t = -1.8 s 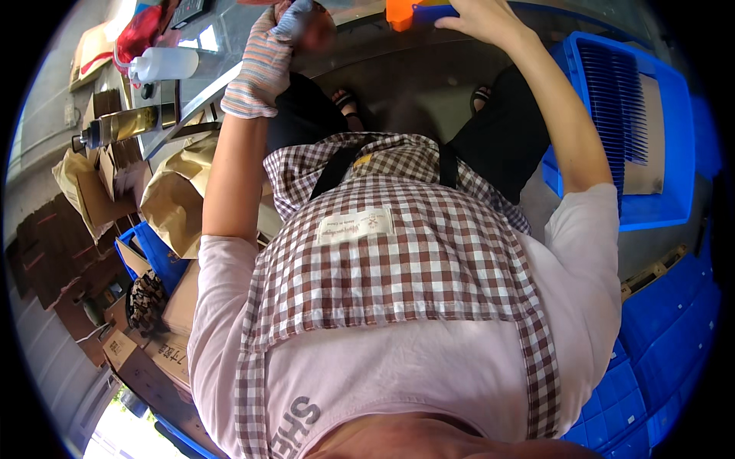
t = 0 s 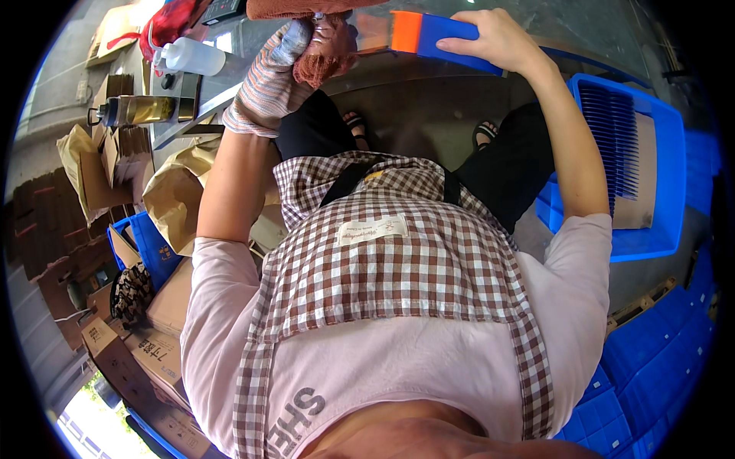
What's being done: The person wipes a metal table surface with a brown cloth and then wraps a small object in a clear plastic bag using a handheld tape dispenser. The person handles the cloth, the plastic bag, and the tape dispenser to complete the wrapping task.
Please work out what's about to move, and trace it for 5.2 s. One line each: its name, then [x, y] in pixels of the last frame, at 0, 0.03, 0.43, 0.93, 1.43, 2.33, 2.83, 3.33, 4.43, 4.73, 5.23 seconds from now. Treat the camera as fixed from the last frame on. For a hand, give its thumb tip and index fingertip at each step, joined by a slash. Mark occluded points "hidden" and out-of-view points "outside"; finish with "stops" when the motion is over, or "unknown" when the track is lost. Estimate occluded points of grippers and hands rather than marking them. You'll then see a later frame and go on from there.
brown cloth pad with taped handle: [326, 30] [326, 30] [341, 37] [349, 23] [347, 34] [301, 37] [310, 37] [327, 44] [285, 39] [286, 54] [330, 43]
blue and orange tape dispenser: [444, 38] [440, 38] [434, 39] [405, 47] [406, 56] [417, 39] [418, 50] [423, 57] [421, 42] [442, 58] [395, 73]
left hand: [291, 28]/[331, 11] [296, 28]/[336, 12] [326, 53]/[342, 35] [330, 20]/[351, 28] [323, 38]/[345, 39] [305, 39]/[313, 34] [315, 44]/[325, 43] [328, 57]/[335, 52] [298, 31]/[295, 32] [295, 34]/[298, 37] outside
right hand: [443, 47]/[456, 30] [439, 47]/[453, 32] [423, 46]/[453, 31] [388, 49]/[407, 30] [392, 57]/[418, 33] [395, 41]/[426, 21] [398, 55]/[436, 38] [406, 57]/[430, 38] [422, 52]/[429, 20] [436, 63]/[435, 34] [370, 54]/[371, 30]

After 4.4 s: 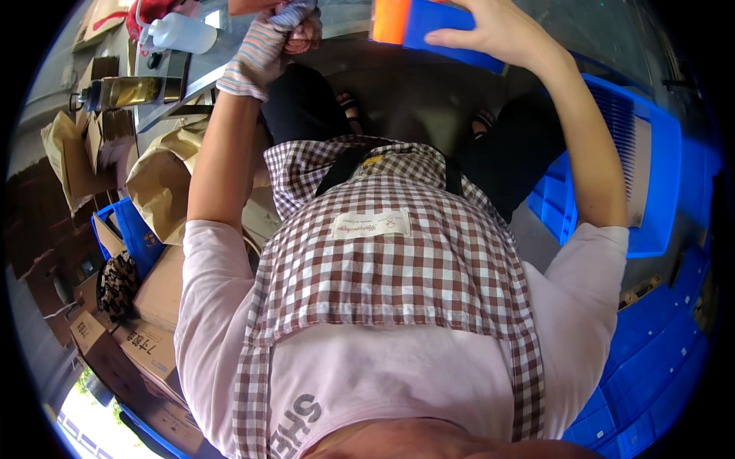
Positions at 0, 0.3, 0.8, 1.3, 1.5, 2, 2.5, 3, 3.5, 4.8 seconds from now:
brown cloth pad with taped handle: [287, 14] [289, 30] [348, 18] [246, 23] [245, 14] [258, 2] [287, 13] [303, 10] [298, 8] outside
blue and orange tape dispenser: [436, 28] [456, 46] [404, 57] outside stops
left hand: [302, 6]/[299, 6] [301, 8]/[303, 12] outside outside outside outside outside outside outside outside
right hand: [439, 38]/[446, 6] [450, 51]/[449, 20] [377, 35]/[379, 10] outside [376, 34]/outside outside [372, 12]/[398, 6] [352, 11]/[373, 3] [365, 1]/outside outside

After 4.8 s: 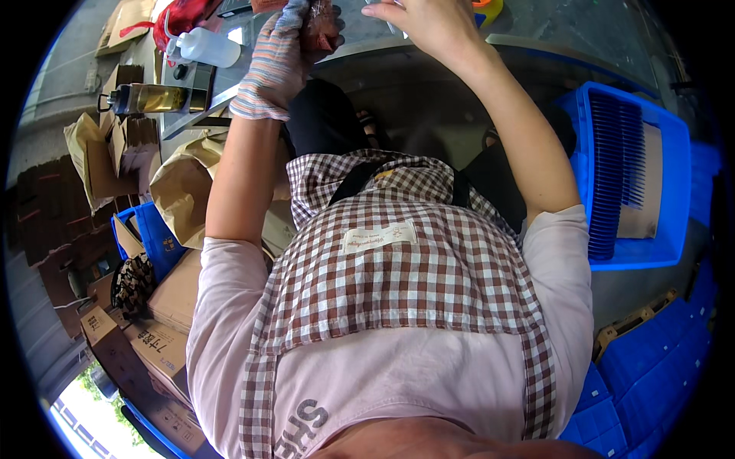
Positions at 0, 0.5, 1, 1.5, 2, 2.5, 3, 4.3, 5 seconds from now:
brown cloth pad with taped handle: [316, 20] [322, 31] [328, 29] [329, 31] [332, 29] [332, 31] [334, 30] [319, 22] [320, 27]
left hand: outside outside/[329, 19] outside/[334, 13] outside/[338, 23] [325, 4]/[343, 3] [314, 5]/outside [312, 6]/outside [332, 15]/[339, 10] [286, 13]/[332, 3]
right hand: [368, 9]/[394, 4] [364, 18]/[385, 12] [361, 14]/[386, 10] [357, 12]/[389, 1] outside [367, 6]/[366, 2] [369, 0]/[375, 1] [353, 6]/[351, 5] [374, 13]/outside

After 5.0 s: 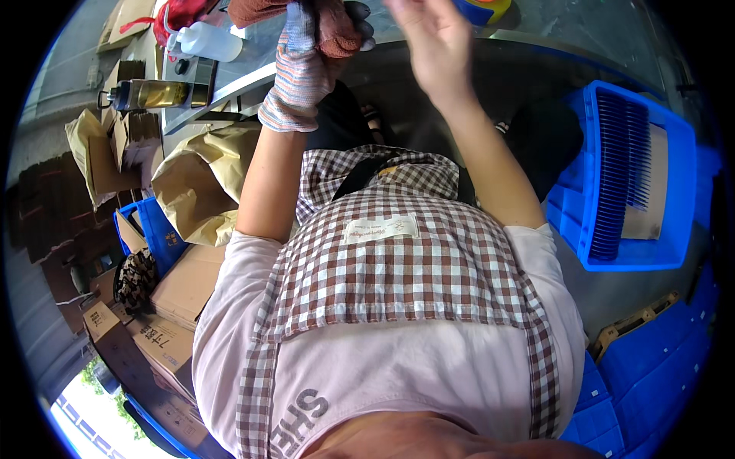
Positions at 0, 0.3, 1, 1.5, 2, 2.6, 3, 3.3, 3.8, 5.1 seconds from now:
brown cloth pad with taped handle: [325, 20] [331, 12] [331, 16] [329, 24] [349, 14] [358, 6] [303, 18] stops
blue and orange tape dispenser: [479, 10] [479, 10] [479, 10] [479, 10] [479, 10] outside [469, 51] [458, 90] [451, 93] [474, 76]
left hand: [289, 6]/outside [295, 16]/[341, 1] [350, 23]/[360, 20] [328, 18]/[356, 15] [345, 45]/[361, 49] [378, 17]/outside [395, 17]/[391, 1] [414, 57]/[433, 56] [398, 54]/[418, 57] [415, 75]/[417, 49]
right hand: [380, 5]/outside [339, 27]/outside [363, 23]/[361, 7] [380, 44]/[372, 3] [345, 4]/outside [462, 19]/outside [491, 71]/[488, 31] [480, 114]/[476, 62] [476, 133]/[468, 63] [430, 104]/[427, 63]

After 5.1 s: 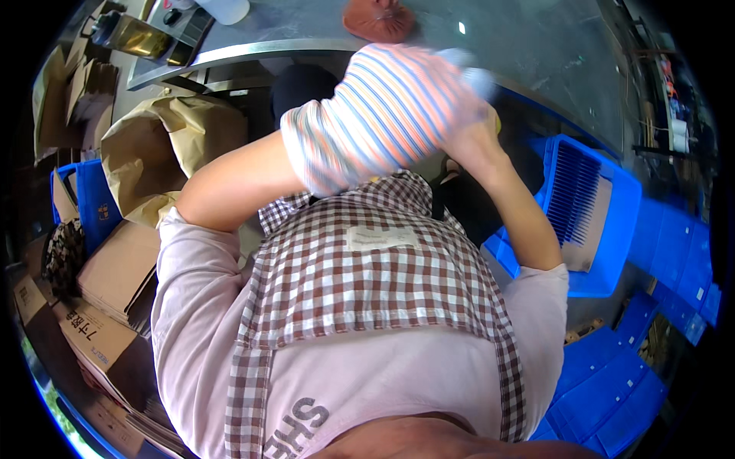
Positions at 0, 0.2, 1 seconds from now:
blue and orange tape dispenser: [494, 119] [442, 119] outside
left hand: [451, 105]/[467, 85] [408, 50]/[425, 29] [239, 75]/[242, 85]
right hand: [419, 123]/[427, 86] [447, 126]/[451, 86] outside

